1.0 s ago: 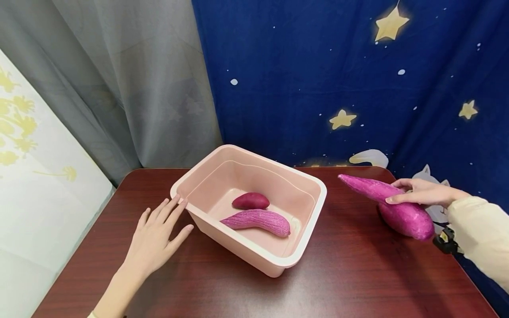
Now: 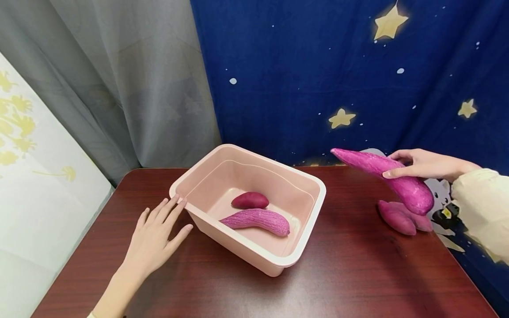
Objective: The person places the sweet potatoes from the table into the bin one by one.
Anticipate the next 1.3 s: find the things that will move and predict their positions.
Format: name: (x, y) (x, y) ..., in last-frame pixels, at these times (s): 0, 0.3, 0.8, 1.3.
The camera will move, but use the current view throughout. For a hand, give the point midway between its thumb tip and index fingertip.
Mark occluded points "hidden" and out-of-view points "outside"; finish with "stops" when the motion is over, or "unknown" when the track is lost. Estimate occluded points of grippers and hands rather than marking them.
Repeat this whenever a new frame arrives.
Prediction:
large long magenta sweet potato: (386, 172) (376, 164) (354, 157) (326, 157)
right hand: (385, 169) (375, 162) (351, 156) (325, 155)

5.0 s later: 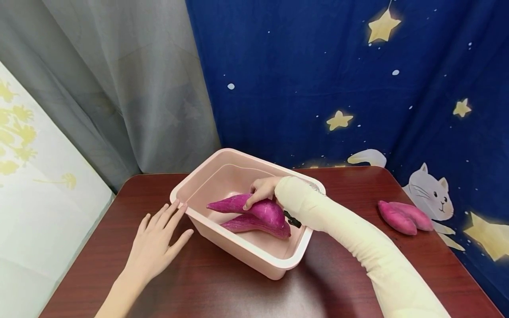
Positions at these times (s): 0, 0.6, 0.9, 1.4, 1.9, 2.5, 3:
large long magenta sweet potato: (249, 206) (251, 213) (251, 216) (251, 220) (251, 240) stops
right hand: (243, 205) (244, 214) (246, 215) (244, 217) (241, 209) (242, 191) (249, 178)

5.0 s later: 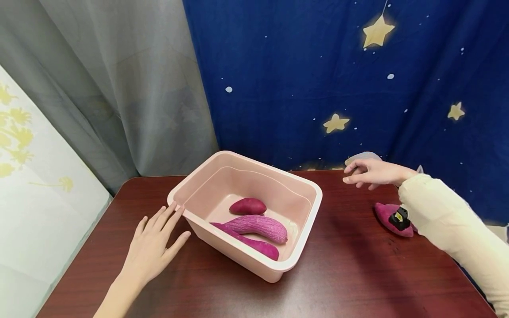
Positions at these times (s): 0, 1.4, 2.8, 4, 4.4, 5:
medium reddish-purple sweet potato: (392, 220) (392, 220) (394, 223) (389, 222) (382, 219) (375, 214)
right hand: (342, 178) (375, 205) (383, 214) (376, 217) (368, 214) (361, 210)

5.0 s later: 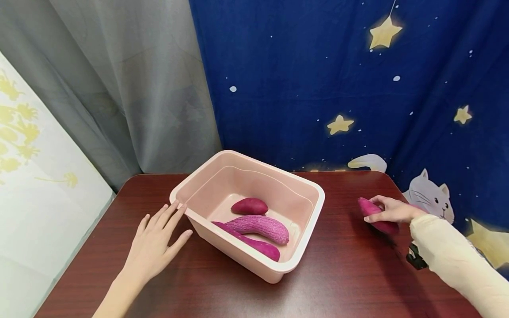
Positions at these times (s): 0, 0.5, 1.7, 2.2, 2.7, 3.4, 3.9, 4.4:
medium reddish-purple sweet potato: (379, 217) (371, 216) (369, 217) (370, 217) (368, 210) (356, 194) (337, 184) (316, 174)
right hand: (364, 213) (358, 212) (354, 213) (354, 213) (352, 207) (338, 190) (320, 182) (302, 173)

